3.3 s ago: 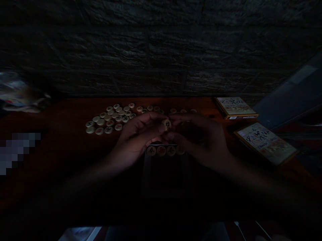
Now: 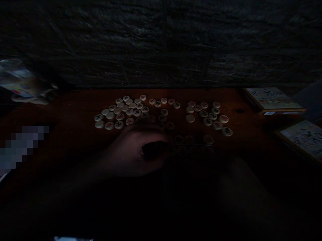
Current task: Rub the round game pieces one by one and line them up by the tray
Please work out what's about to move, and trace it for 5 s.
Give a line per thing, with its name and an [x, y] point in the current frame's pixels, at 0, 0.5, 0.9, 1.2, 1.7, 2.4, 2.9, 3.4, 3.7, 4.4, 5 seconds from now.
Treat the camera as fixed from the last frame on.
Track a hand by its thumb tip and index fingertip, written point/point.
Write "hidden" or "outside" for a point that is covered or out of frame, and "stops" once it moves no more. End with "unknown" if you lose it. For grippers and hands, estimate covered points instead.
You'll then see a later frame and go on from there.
round wooden game piece with black character: hidden hidden hidden [160, 135] [160, 135] [160, 135] [160, 136] [158, 127] [154, 122] [153, 119] [154, 119]
left hand: [167, 152]/[173, 145] [159, 146]/[170, 142] [158, 134]/[164, 135] [155, 127]/[161, 125] [149, 120]/[152, 116] [161, 137]/[165, 134] [161, 138]/[166, 130] [162, 131]/[165, 124] [161, 126]/[160, 123] [156, 122]/[157, 117] [155, 121]/[158, 115]

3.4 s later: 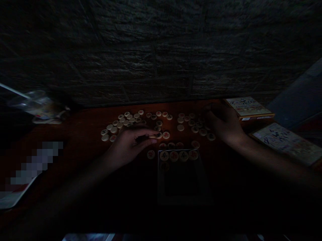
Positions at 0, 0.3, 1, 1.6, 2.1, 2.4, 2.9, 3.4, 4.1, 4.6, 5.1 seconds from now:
round wooden game piece with black character: [153, 137] [150, 133] [149, 130] [150, 130] [151, 130] [152, 130] stops
left hand: [156, 140]/[160, 134] [155, 136]/[155, 133] [152, 133]/[152, 129] [150, 132]/[153, 126] [150, 133]/[153, 125] [153, 134]/[152, 125] stops

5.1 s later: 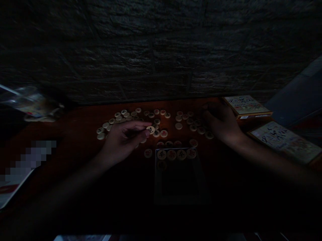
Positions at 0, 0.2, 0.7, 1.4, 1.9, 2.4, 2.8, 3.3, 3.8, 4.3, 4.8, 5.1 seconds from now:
round wooden game piece with black character: [150, 130] [150, 130] [150, 130] [151, 130] [163, 126] [180, 118] [171, 117] [174, 119] stops
left hand: [151, 132]/[152, 125] [151, 133]/[151, 125] [151, 133]/[152, 125] [151, 133]/[152, 124] [165, 128]/[163, 122] [183, 121]/[182, 116] [174, 118]/[173, 114] [176, 120]/[175, 116] [175, 120]/[177, 116] [173, 120]/[176, 116] stops
right hand: [201, 111]/[197, 115] [201, 111]/[197, 115] [201, 110]/[197, 115] [200, 111]/[197, 115] [191, 117]/[186, 121] [185, 121]/[178, 119] [173, 115]/[171, 119] [175, 117]/[174, 121] [176, 119]/[174, 122] [173, 121]/[172, 121] stops

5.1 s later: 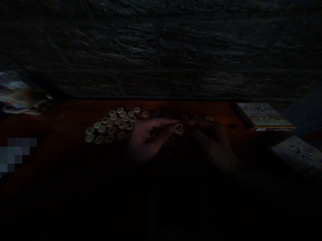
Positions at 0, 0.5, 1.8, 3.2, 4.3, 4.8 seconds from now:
left hand: [176, 127]/[182, 122] [177, 130]/[182, 122] [179, 131]/[181, 121] stops

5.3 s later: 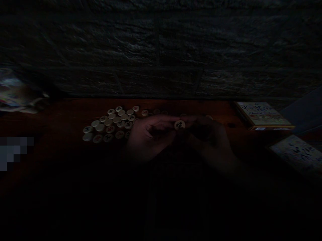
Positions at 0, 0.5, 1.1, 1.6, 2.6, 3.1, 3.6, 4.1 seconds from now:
round wooden game piece with black character: [180, 125] [180, 126] [182, 127] [182, 129] [183, 130] [181, 129] [179, 126] [185, 130]
left hand: [177, 133]/[182, 121] [178, 129]/[180, 122] [181, 132]/[183, 122] [180, 136]/[185, 123] [182, 137]/[187, 123] [183, 136]/[186, 123] [179, 131]/[182, 120] [179, 138]/[189, 124]
right hand: [174, 132]/[177, 122] [177, 126]/[175, 127] [175, 130]/[177, 129] [174, 132]/[175, 131] [173, 133]/[176, 132] [174, 131]/[174, 131] [177, 132]/[173, 126] [175, 132]/[177, 132]

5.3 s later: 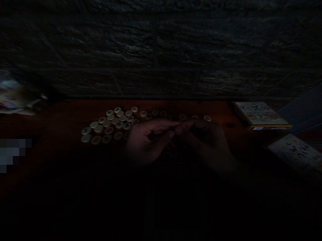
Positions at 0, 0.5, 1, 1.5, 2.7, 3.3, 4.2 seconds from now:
right hand: [174, 131]/[174, 132] [172, 136]/[175, 128] [174, 129]/[170, 124] [175, 131]/[173, 123] [175, 129]/[172, 125] [175, 128]/[175, 134] [174, 132]/[175, 131]

